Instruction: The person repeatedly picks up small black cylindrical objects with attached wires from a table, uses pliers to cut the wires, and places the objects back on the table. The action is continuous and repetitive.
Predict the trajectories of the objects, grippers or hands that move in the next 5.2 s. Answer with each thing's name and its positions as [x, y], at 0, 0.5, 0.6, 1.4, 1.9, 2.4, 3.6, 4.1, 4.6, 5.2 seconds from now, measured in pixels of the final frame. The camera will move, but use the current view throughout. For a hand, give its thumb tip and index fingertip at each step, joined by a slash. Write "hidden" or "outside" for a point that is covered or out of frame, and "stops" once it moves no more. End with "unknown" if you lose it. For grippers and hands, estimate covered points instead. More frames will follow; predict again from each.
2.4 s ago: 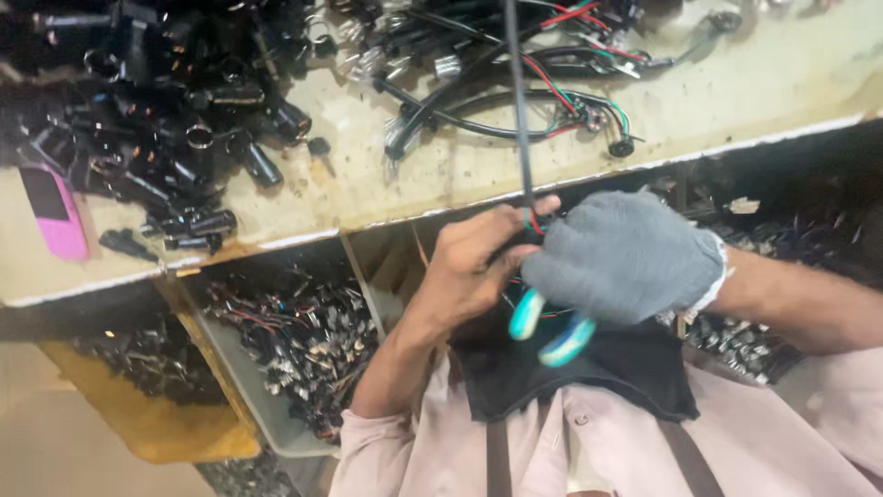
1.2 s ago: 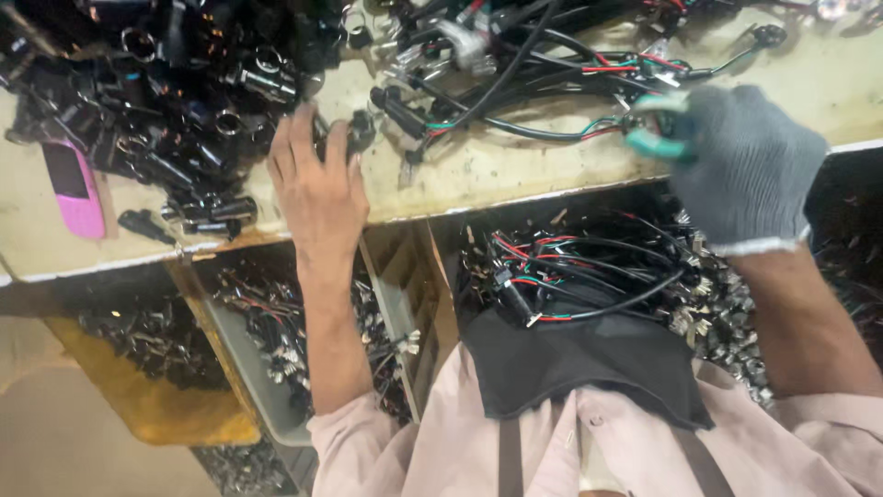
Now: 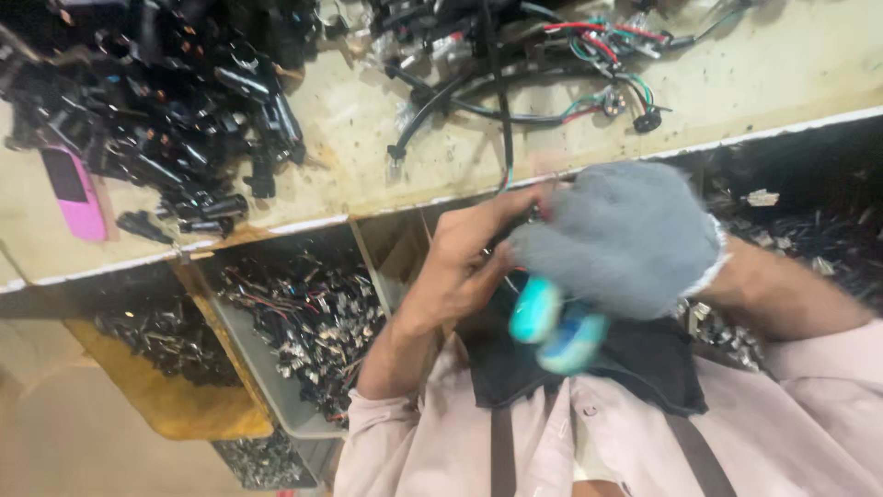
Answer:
teal-handled pliers: [559, 311] [753, 191] [734, 120] [619, 148] [591, 167] [673, 174] [591, 105] [687, 76] [579, 155] [692, 196]
black sleeved wire harness: [504, 110] [493, 102] [503, 99] [624, 289] [603, 276] hidden hidden hidden hidden hidden
black lock barrel: [505, 235] [511, 242] [521, 240] [515, 298] [505, 317] hidden hidden hidden hidden hidden
black sleeved wire harness: [504, 119] [504, 119] [504, 119] [504, 119] [510, 114] [531, 111] hidden hidden hidden hidden
black lock barrel: hidden hidden hidden hidden hidden [531, 211] [499, 298] hidden hidden hidden
black sleeved wire harness: hidden hidden hidden hidden hidden hidden hidden [516, 87] [500, 105] [475, 207]
black lock barrel: hidden hidden hidden hidden hidden hidden hidden outside [276, 22] [515, 234]
left hand: [529, 243]/[536, 195] [532, 248]/[532, 210] [546, 242]/[532, 207] [534, 322]/[541, 291] [310, 33]/[263, 24] [546, 224]/[565, 195] [454, 166]/[450, 120] outside [311, 25]/outside [545, 239]/[541, 209]
right hand: [562, 264]/[545, 256] [631, 231]/[630, 184] [613, 174]/[611, 122] [640, 155]/[616, 121] [600, 143]/[600, 143] [600, 176]/[607, 159] [579, 89]/[570, 49] [659, 50]/[667, 43] [588, 151]/[597, 125] [577, 215]/[586, 205]

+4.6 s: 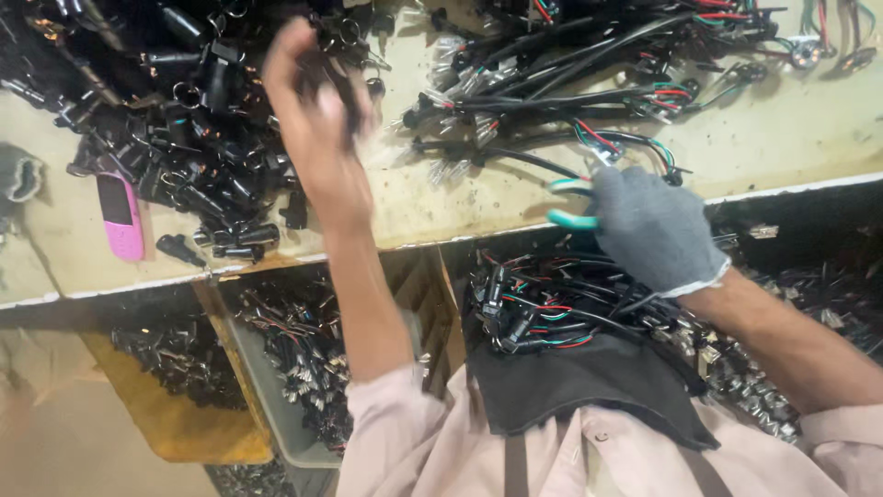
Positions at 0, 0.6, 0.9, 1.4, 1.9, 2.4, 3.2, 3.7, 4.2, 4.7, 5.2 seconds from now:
teal-handled pliers: [590, 204] [694, 252] [692, 194] [609, 160] [611, 149] [625, 152] [696, 243] [696, 135] [609, 202] [620, 182] [646, 160]
black sleeved wire harness: [517, 156] [493, 249] [471, 274] hidden hidden hidden hidden hidden hidden hidden hidden
black lock barrel: [328, 86] [528, 276] [561, 300] hidden hidden hidden hidden hidden hidden hidden hidden
black sleeved wire harness: hidden [543, 140] [543, 140] [529, 138] [532, 125] [531, 129] [487, 173] hidden hidden hidden hidden
black lock barrel: hidden hidden hidden hidden [612, 311] [475, 399] [528, 282] [538, 296] [546, 309] hidden hidden
black sleeved wire harness: hidden hidden hidden hidden hidden hidden hidden hidden [521, 145] [524, 145] [566, 130]
black lock barrel: hidden hidden hidden hidden hidden hidden hidden hidden hidden [345, 117] [370, 165]
left hand: [358, 90]/[344, 50] [557, 283]/[554, 254] [564, 312]/[575, 247] [323, 108]/[334, 81] [615, 339]/[624, 321] [492, 417]/[511, 378] [553, 287]/[559, 256] [528, 317]/[552, 256] [360, 101]/[367, 60] [338, 143]/[348, 99] [392, 165]/[365, 148]
right hand: [599, 201]/[607, 178] [588, 264]/[597, 255] [650, 204]/[651, 199] [601, 162]/[616, 147] [593, 159]/[602, 120] [609, 160]/[629, 132] [593, 263]/[595, 259] [639, 152]/[649, 129] [608, 187]/[610, 169] [621, 183]/[635, 164] [629, 169]/[654, 148]

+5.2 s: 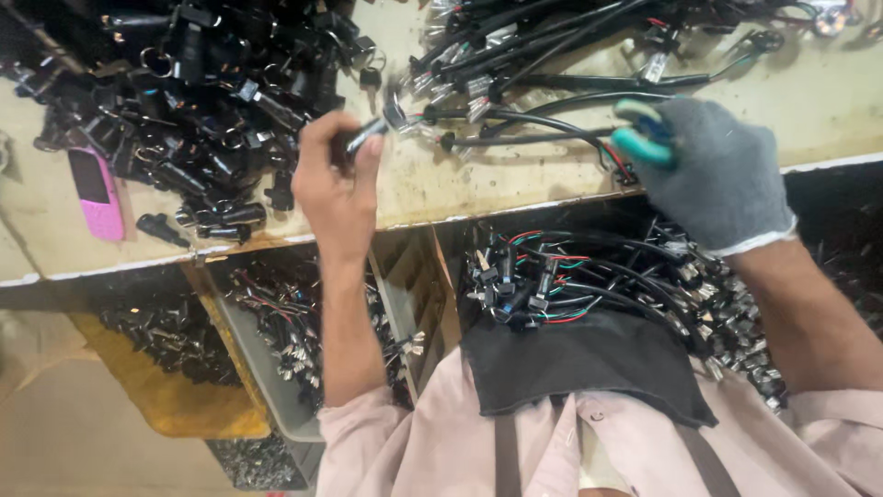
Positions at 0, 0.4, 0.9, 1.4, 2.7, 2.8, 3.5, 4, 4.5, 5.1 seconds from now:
teal-handled pliers: [648, 135] [697, 225] [610, 269] [786, 253] [599, 303] [612, 293] [635, 229] [764, 191] [672, 195] [748, 143]
black sleeved wire harness: [566, 102] [570, 103] [472, 223] [488, 213] hidden hidden hidden hidden hidden hidden
black lock barrel: [359, 139] [555, 250] [539, 258] [551, 275] hidden hidden hidden hidden hidden hidden
black sleeved wire harness: [538, 121] [538, 121] [538, 121] [538, 121] [493, 163] [501, 160] [501, 144] [521, 192] hidden hidden
black lock barrel: hidden hidden hidden hidden [542, 255] [550, 260] [557, 242] [563, 293] [531, 302] hidden
black sleeved wire harness: hidden [593, 112] [593, 112] [593, 112] [593, 112] [593, 112] [593, 112] [593, 112] [566, 128] [607, 90]
left hand: [382, 140]/[353, 121] [568, 260]/[588, 224] [554, 245]/[565, 224] [574, 274]/[591, 242] [567, 252]/[577, 225] [567, 252]/[574, 224] [570, 237]/[575, 218] [587, 298]/[588, 238] [309, 47]/outside [550, 237]/[559, 193]
right hand: [630, 145]/[658, 123] [626, 216]/[627, 199] [587, 253]/[573, 231] [714, 241]/[703, 247] [589, 270]/[577, 248] [577, 275]/[573, 257] [589, 232]/[595, 222] [629, 230]/[634, 208] [655, 174]/[672, 153] [686, 151]/[700, 126]

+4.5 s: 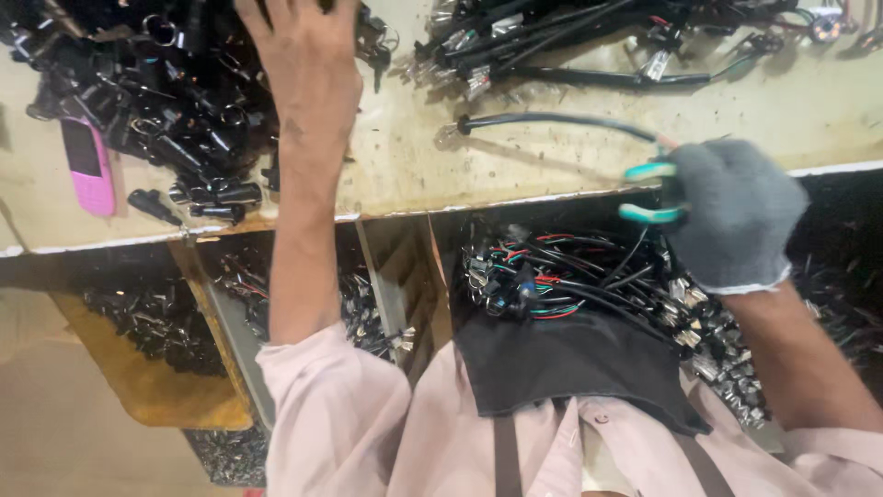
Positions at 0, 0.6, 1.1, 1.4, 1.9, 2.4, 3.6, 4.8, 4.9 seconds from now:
teal-handled pliers: [666, 192] [742, 139] [649, 243] [765, 275] [674, 212] [618, 174] [837, 248] [591, 311] [642, 248]
black sleeved wire harness: [566, 120] [608, 82] [508, 162] [514, 186] hidden hidden hidden hidden hidden
black lock barrel: hidden [552, 204] [556, 265] [550, 278] hidden hidden hidden hidden hidden
black sleeved wire harness: hidden hidden hidden hidden hidden [587, 54] [533, 129] [467, 169] [457, 179]
black lock barrel: hidden hidden hidden hidden hidden hidden [555, 263] [546, 246] [547, 249]
left hand: [315, 29]/outside [547, 224]/[557, 181] [575, 268]/[585, 232] [572, 284]/[579, 252] [530, 292]/[546, 254] outside [588, 264]/[602, 224] [572, 247]/[586, 227] [571, 243]/[579, 219]
right hand: [650, 170]/[668, 149] [682, 146]/[696, 122] [584, 273]/[593, 273] [641, 264]/[630, 274] unknown

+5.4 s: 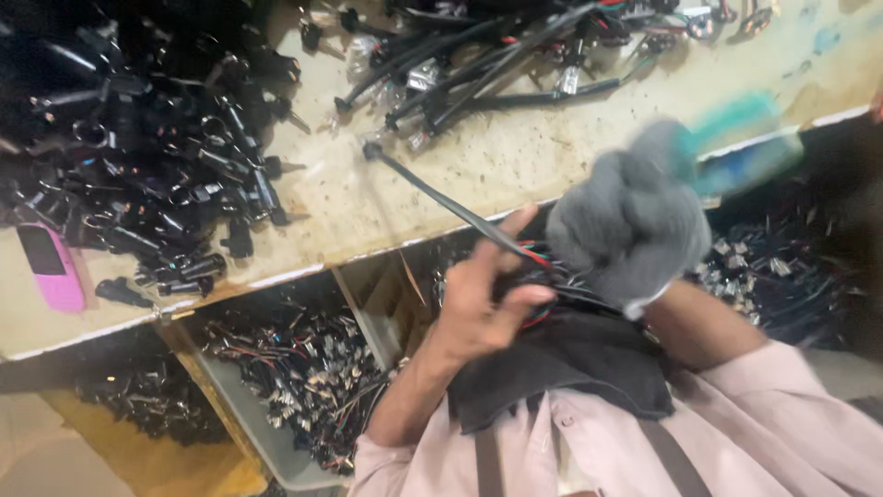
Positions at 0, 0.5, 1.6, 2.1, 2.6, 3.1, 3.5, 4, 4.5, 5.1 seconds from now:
teal-handled pliers: [704, 162] [637, 84] [642, 165] [586, 132] [611, 154] [584, 252] [650, 149] [619, 160] [652, 93] [769, 224]
black sleeved wire harness: [448, 204] [572, 267] hidden hidden hidden hidden hidden hidden hidden hidden
black lock barrel: [516, 279] [494, 254] hidden hidden hidden hidden hidden hidden hidden hidden
black sleeved wire harness: hidden hidden [472, 79] [460, 78] [494, 111] [442, 186] [468, 205] hidden hidden hidden
black lock barrel: hidden hidden [387, 217] [492, 230] [506, 233] [511, 254] [548, 270] hidden hidden hidden
black sleeved wire harness: hidden hidden [463, 139] [463, 139] [463, 139] [463, 139] [463, 139] [496, 134] [525, 111] [451, 157]
black lock barrel: hidden hidden hidden hidden hidden hidden hidden hidden [504, 241] [514, 260]
black sleeved wire harness: hidden hidden [514, 67] [514, 67] [514, 67] [514, 67] [514, 67] [514, 67] [505, 94] [497, 118]
left hand: [552, 284]/[534, 217] [272, 98]/[224, 64] [389, 203]/[397, 189] [500, 218]/[505, 218] [514, 246]/[528, 213] [529, 250]/[530, 227] [550, 296]/[548, 234] [284, 88]/[271, 43] [521, 249]/[524, 224] [536, 260]/[542, 237]
right hand: [605, 183]/[621, 180] [651, 31]/[630, 16] [602, 147]/[604, 102] [572, 121]/[572, 97] [630, 142]/[621, 109] [557, 247]/[550, 230] [567, 203]/[569, 182] [599, 150]/[618, 126] [614, 125]/[613, 100] [582, 258]/[566, 204]

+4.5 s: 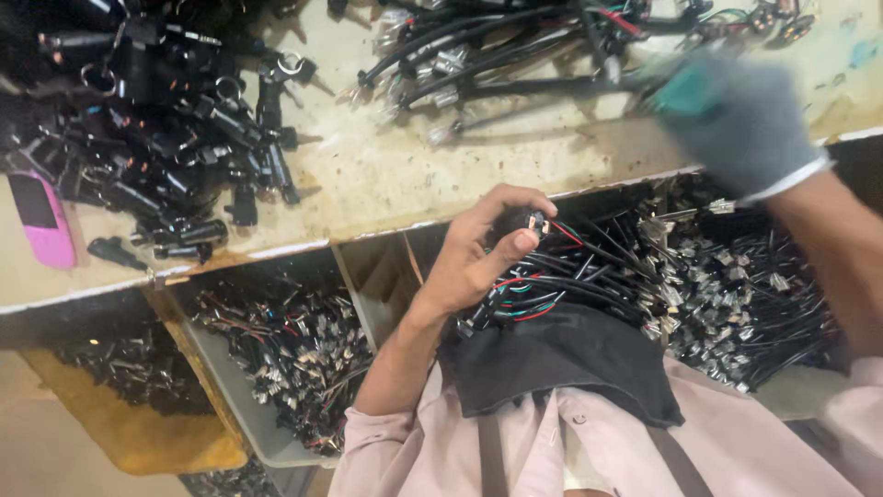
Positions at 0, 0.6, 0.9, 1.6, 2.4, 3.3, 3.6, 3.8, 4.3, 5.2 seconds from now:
teal-handled pliers: [683, 88] [801, 222] [703, 169] [691, 136] [682, 111] [637, 303] [601, 219] [681, 259] [759, 252] [583, 191]
black sleeved wire harness: [552, 97] [472, 138] [480, 137] [627, 260] [584, 301] hidden hidden hidden hidden hidden
black lock barrel: [519, 228] [526, 248] [538, 259] [516, 285] [476, 328] hidden hidden hidden hidden hidden
black sleeved wire harness: [547, 68] [532, 95] [536, 103] [546, 75] [580, 45] [585, 115] [462, 160] [447, 163] [450, 182] [577, 303]
black lock barrel: hidden hidden hidden hidden [338, 185] [529, 252] [517, 253] [509, 260] [524, 286] [478, 313]
left hand: [536, 237]/[540, 213] [549, 250]/[556, 227] [558, 263]/[555, 224] [545, 340]/[536, 322] [346, 197]/[311, 171] [530, 268]/[541, 231] [535, 259]/[535, 217] [534, 265]/[530, 228] [548, 301]/[547, 260] [259, 94]/[249, 31]
right hand: [641, 119]/[643, 93] [603, 247]/[591, 192] [589, 221]/[581, 162] [621, 129]/[638, 104] [656, 113]/[663, 79] [562, 268]/[552, 241] [556, 231]/[555, 220] [555, 247]/[563, 222] [674, 252]/[657, 260] [586, 186]/[591, 174]

